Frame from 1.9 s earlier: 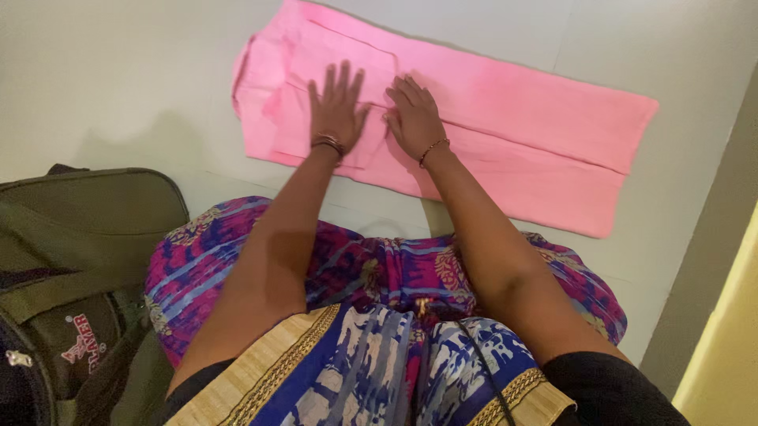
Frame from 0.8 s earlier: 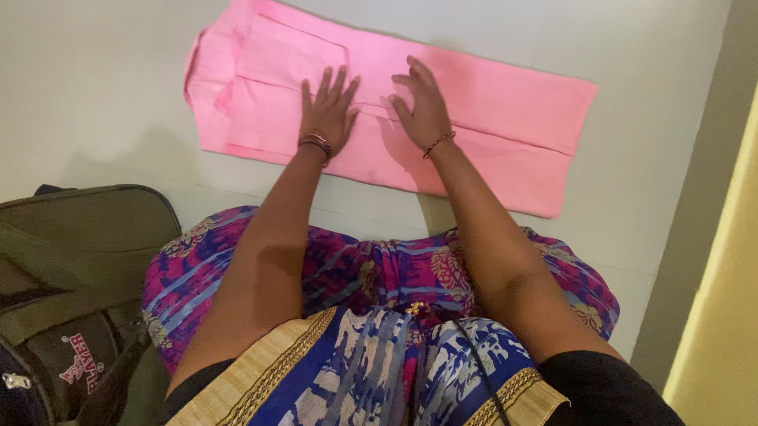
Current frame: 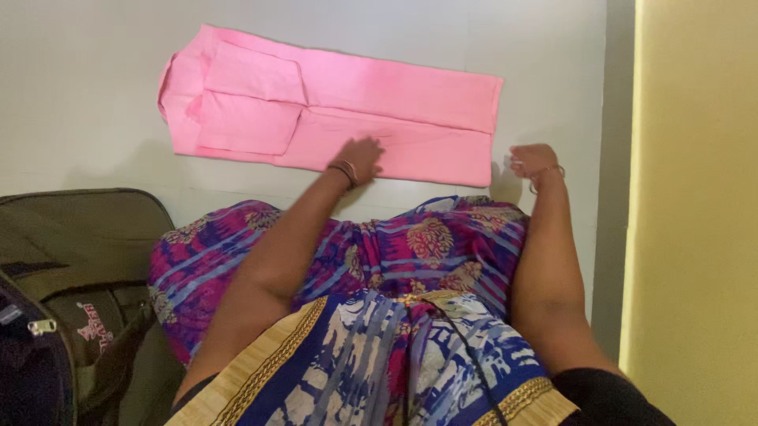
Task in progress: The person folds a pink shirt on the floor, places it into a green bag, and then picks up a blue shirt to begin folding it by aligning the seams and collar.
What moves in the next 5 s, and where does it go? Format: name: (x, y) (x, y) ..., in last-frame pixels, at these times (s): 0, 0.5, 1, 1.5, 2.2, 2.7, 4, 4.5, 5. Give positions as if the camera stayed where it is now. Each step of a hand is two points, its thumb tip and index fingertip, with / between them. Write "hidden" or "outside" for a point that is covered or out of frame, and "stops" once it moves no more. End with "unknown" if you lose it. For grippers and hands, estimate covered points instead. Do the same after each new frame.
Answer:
pink shirt: (332, 110) (334, 117) (327, 112) (318, 108) (287, 95) (314, 105) stops
left hand: (379, 172)/(382, 150) (396, 209)/(403, 190) (404, 199)/(402, 192) (401, 191)/(399, 186) (373, 106)/(390, 94) (437, 106)/(453, 93) (413, 148)/(411, 117) stops
right hand: (508, 145)/(509, 151) (475, 135)/(478, 140) (476, 129)/(491, 118) (472, 132)/(480, 119) (461, 89)/(454, 76) (512, 90)/(514, 80) (478, 131)/(504, 110) (471, 124)/(475, 134) (465, 125)/(467, 117)

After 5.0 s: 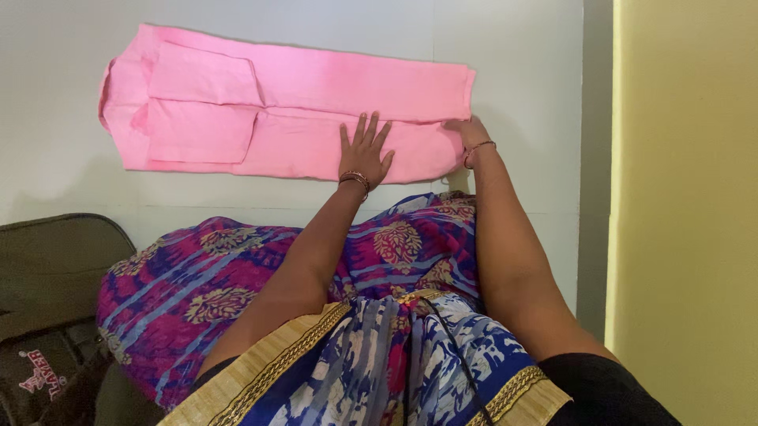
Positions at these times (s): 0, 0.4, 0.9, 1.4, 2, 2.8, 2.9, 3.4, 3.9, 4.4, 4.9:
pink shirt: (287, 110) (281, 105) (258, 112) (263, 116) (259, 119) (259, 116) (262, 117) (263, 118) (268, 118) (273, 121) (277, 126)
left hand: (392, 152)/(388, 121) (388, 148)/(381, 118) (352, 118)/(374, 111) (380, 137)/(356, 90) (355, 136)/(352, 109) (343, 139)/(334, 101) (341, 128)/(340, 103) (342, 138)/(339, 134) (363, 129)/(361, 112) (400, 164)/(392, 129) (393, 210)/(389, 168)
right hand: (443, 124)/(444, 115) (444, 131)/(447, 112) (363, 157)/(358, 144) (441, 102)/(433, 95) (439, 101)/(430, 96) (428, 119)/(431, 107) (428, 120)/(431, 107) (425, 121)/(429, 107) (401, 146)/(391, 141) (406, 151)/(397, 150) (394, 144)/(385, 141)

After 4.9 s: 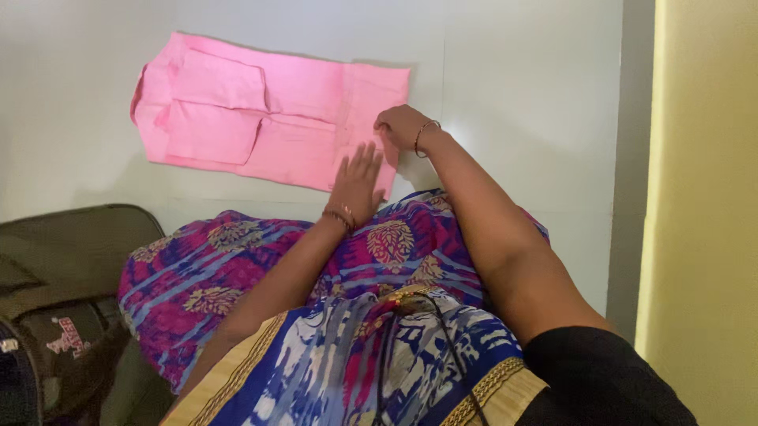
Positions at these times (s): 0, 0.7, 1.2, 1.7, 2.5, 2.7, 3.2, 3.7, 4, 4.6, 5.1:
pink shirt: (271, 115) (263, 114) (269, 108) (293, 90) (323, 76) (325, 66) (350, 46) (349, 62) (350, 76) stops
left hand: (384, 193)/(378, 152) (395, 223)/(400, 181) (396, 219)/(404, 184) (407, 199)/(407, 186) (359, 164)/(350, 132) (361, 165)/(351, 131) (351, 160)/(338, 130) (389, 192)/(377, 165) (331, 135)/(318, 121) (310, 137)/(299, 140) (309, 140)/(276, 108)
right hand: (386, 129)/(378, 127) (373, 120)/(380, 83) (353, 136)/(364, 99) (387, 95)/(399, 60) (384, 89)/(420, 64) (374, 81)/(407, 50) (374, 46)/(390, 13) (363, 120)/(355, 84) (395, 129)/(413, 99) (394, 158)/(404, 162) (399, 151)/(419, 121)

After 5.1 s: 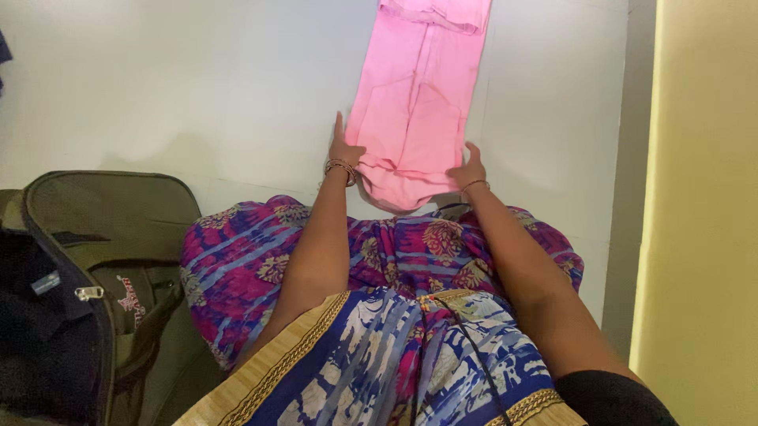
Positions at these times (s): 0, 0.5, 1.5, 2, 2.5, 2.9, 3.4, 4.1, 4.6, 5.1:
pink shirt: (417, 95) (421, 118) (417, 128) (413, 156) (412, 144) (409, 144) (411, 143) (412, 148) (415, 142) (412, 132)
left hand: (365, 149)/(337, 114) (351, 156)/(371, 145) (383, 111)/(376, 96) (370, 132)/(360, 132) (347, 109)/(341, 103) (392, 150)/(394, 132) (403, 152)/(395, 125) (349, 107)/(337, 95) (352, 89)/(353, 88) (387, 135)/(388, 135)
right hand: (448, 172)/(470, 146) (482, 189)/(469, 157) (459, 122)/(471, 119) (460, 142)/(473, 142) (468, 114)/(481, 106) (433, 135)/(442, 132) (413, 158)/(416, 125) (481, 115)/(492, 98) (480, 106)/(478, 96) (450, 112)/(459, 139)

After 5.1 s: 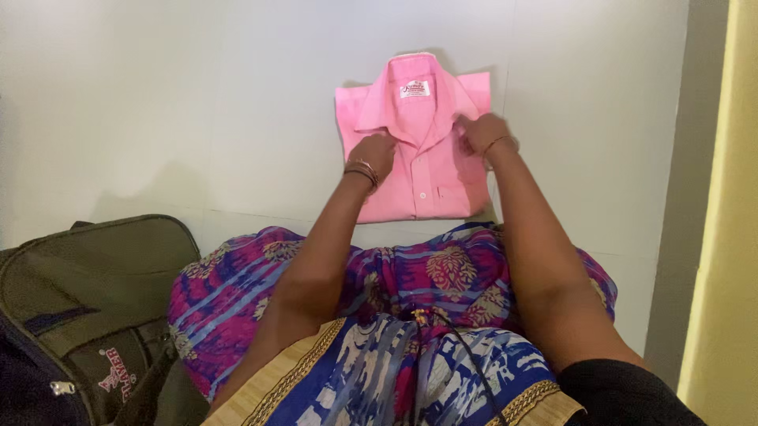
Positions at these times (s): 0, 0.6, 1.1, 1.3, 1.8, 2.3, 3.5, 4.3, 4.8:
pink shirt: (417, 142) (410, 138) (415, 133) (416, 132) (419, 124) (419, 120) (421, 120) (419, 118) (414, 127)
left hand: (391, 148)/(392, 147) (418, 155)/(411, 131) (425, 162)/(424, 127) (426, 162)/(425, 128) (425, 153)/(419, 121) (398, 148)/(370, 122) (412, 159)/(390, 130) (377, 171)/(348, 142) (398, 176)/(387, 161)
right hand: (455, 117)/(468, 143) (421, 141)/(416, 119) (429, 114)/(457, 77) (445, 91)/(465, 61) (432, 153)/(450, 120) (430, 150)/(449, 116) (429, 149)/(448, 117) (459, 153)/(463, 142) (449, 202)/(442, 194)

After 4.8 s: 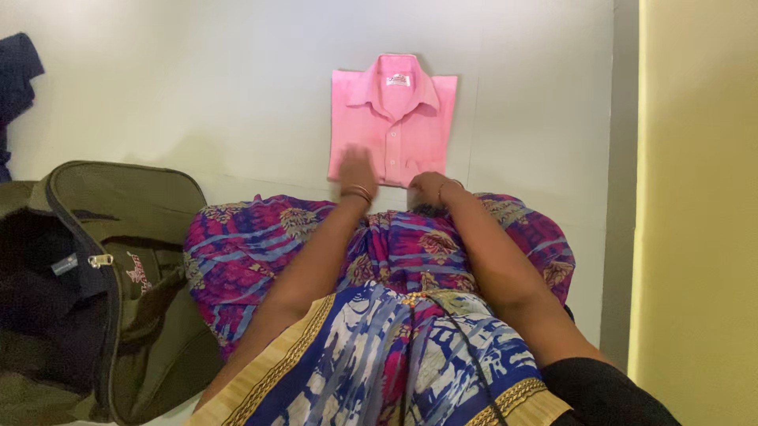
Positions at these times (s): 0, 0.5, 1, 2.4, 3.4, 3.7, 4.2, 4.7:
pink shirt: (392, 124) (389, 131) (383, 141) (397, 146) (413, 134) (415, 137) (414, 143) (363, 136)
left hand: (374, 168)/(365, 152) (404, 219)/(410, 191) (405, 217)/(413, 190) (341, 134)/(318, 131) (418, 155)/(404, 103) (425, 170)/(424, 127) (414, 215)/(425, 175) (185, 284)/(126, 255)
right hand: (419, 196)/(414, 190) (426, 157)/(421, 165) (423, 135)/(417, 129) (441, 147)/(452, 153) (412, 116)/(422, 133) (411, 126)/(425, 133) (412, 136)/(424, 134) (377, 128)/(377, 119)

